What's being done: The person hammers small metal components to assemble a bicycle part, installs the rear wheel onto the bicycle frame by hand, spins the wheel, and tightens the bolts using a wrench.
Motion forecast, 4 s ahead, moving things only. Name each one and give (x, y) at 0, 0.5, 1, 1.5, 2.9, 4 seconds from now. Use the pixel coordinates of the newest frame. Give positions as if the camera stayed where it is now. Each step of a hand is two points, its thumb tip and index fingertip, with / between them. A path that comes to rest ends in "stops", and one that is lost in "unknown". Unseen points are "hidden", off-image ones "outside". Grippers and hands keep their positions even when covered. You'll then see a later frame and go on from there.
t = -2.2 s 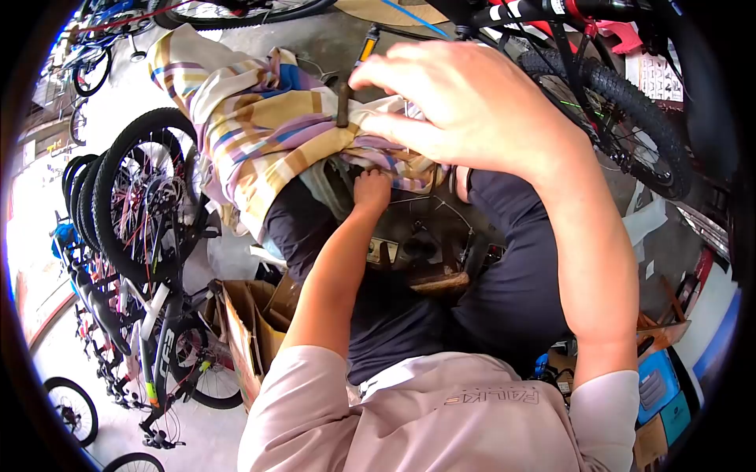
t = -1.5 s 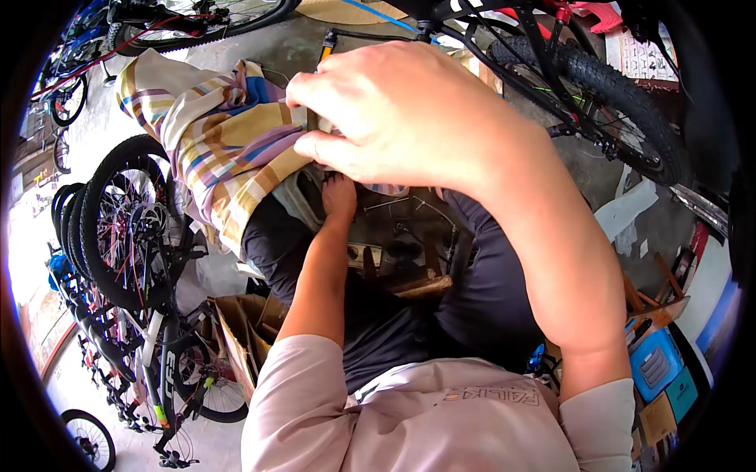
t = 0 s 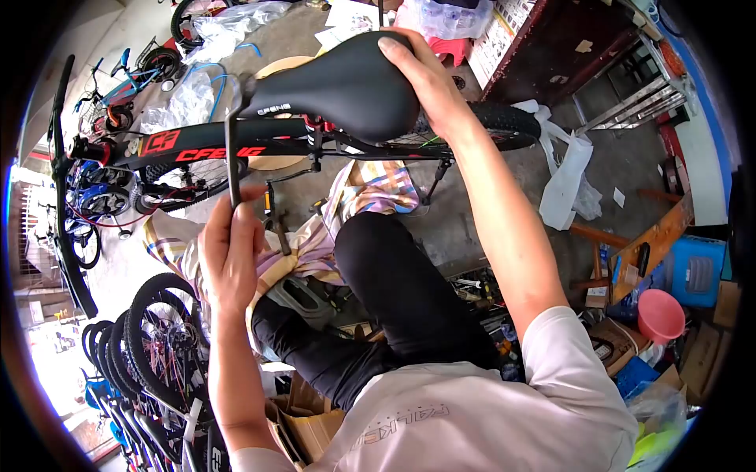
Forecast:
black and red CFENG mountain bike: (310, 137) (307, 173) (313, 211) (314, 210) (316, 209) (313, 198)
metal wrench: (233, 151) (382, 44) (410, 95) (427, 133) (431, 139) (407, 132)
left hand: (242, 201)/(258, 188) (373, 57)/(360, 60) (414, 131)/(421, 127) (417, 142)/(427, 136) (428, 140)/(406, 143) (389, 137)/(394, 131)
right hand: (386, 44)/(381, 37) (494, 136)/(500, 138) (512, 174)/(516, 181) (511, 176)/(515, 180) (513, 168)/(514, 175) (511, 175)/(514, 180)

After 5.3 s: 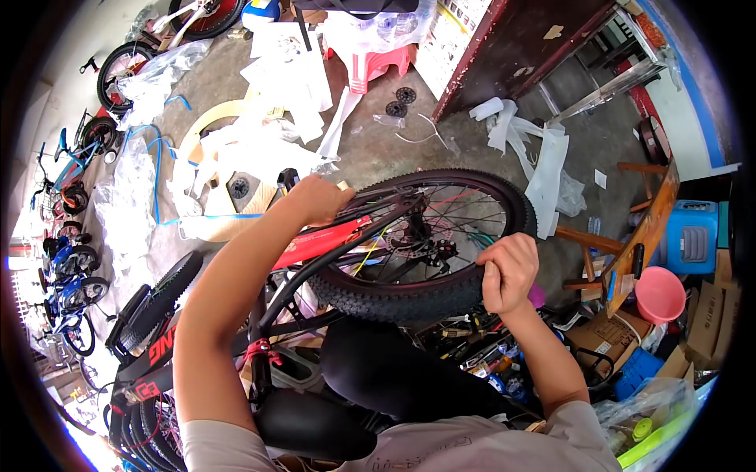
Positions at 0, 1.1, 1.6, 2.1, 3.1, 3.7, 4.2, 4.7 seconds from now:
black and red CFENG mountain bike: (267, 321) (273, 327) (266, 330) (272, 330) (278, 334) (284, 327) (281, 329) (275, 337)
metal wrench: (357, 196) (373, 192) hidden hidden hidden hidden hidden (381, 211)
left hand: (343, 208)/(337, 200) (361, 196)/(358, 191) (365, 211)/(360, 212) (374, 221)/(370, 215) (378, 212)/(371, 211) (388, 208)/(382, 209) (368, 209)/(367, 204) (384, 216)/(352, 217)

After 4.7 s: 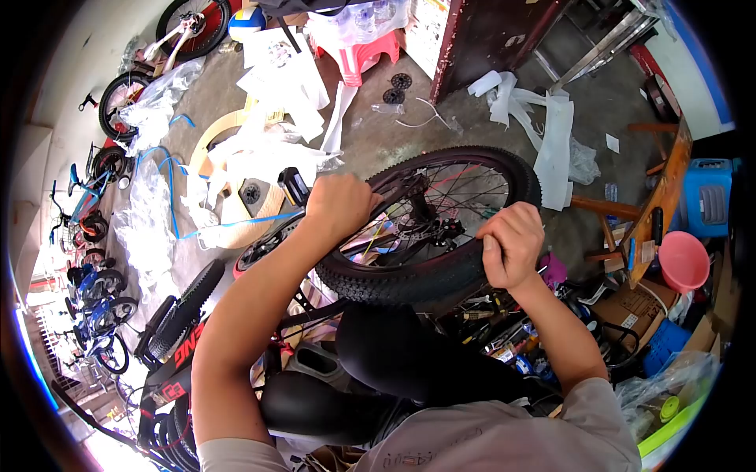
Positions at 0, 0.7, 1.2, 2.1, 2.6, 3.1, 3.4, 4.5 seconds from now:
black and red CFENG mountain bike: (279, 328) (281, 323) (278, 322) (278, 317) (270, 326) (266, 327) (270, 326) (257, 344)
metal wrench: (378, 198) (391, 159) (376, 188) (366, 188) (353, 192) (279, 185) (274, 182) (446, 222)
left hand: (381, 203)/(351, 207) (366, 184)/(361, 185) (357, 201)/(368, 185) (342, 203)/(364, 183) (349, 200)/(356, 187) (292, 205)/(297, 188) (292, 203)/(291, 193) (370, 271)/(372, 250)
right hand: (487, 239)/(491, 240) (494, 236)/(498, 239) (491, 238)/(497, 240) (486, 242)/(491, 243) (483, 233)/(487, 235) (486, 241)/(490, 242) (491, 241)/(493, 238) (439, 227)/(437, 178)

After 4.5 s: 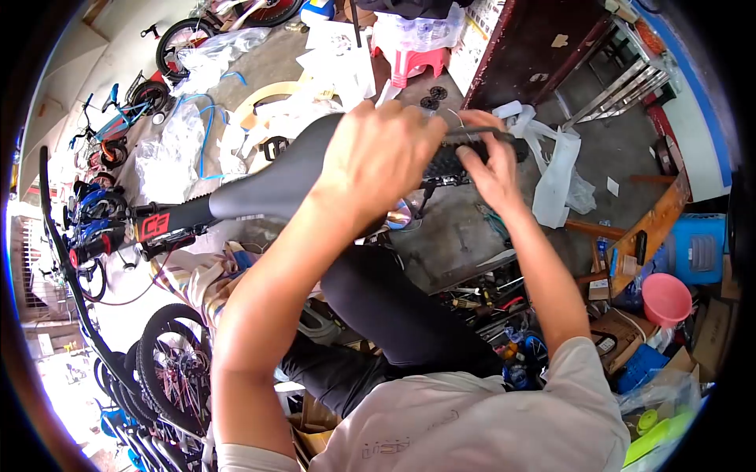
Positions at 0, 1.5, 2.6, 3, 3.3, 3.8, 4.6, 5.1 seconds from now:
black and red CFENG mountain bike: (301, 206) (334, 159) (326, 155) (324, 152) (324, 152) (321, 145) (330, 110) (312, 130)
metal wrench: (470, 135) (458, 170) (457, 162) (457, 160) (456, 161) (453, 161) (450, 167) (449, 173)
left hand: (424, 139)/(428, 128) (419, 53)/(399, 46) (406, 42)/(383, 43) (401, 37)/(376, 40) (399, 34)/(375, 38) (391, 35)/(370, 37) (384, 32)/(370, 41) (384, 35)/(364, 35)
right hand: (462, 152)/(466, 119) (452, 178)/(466, 171) (452, 170)/(459, 148) (452, 171)/(462, 141) (451, 168)/(471, 146) (453, 168)/(476, 167) (448, 172)/(467, 172) (454, 176)/(466, 170)

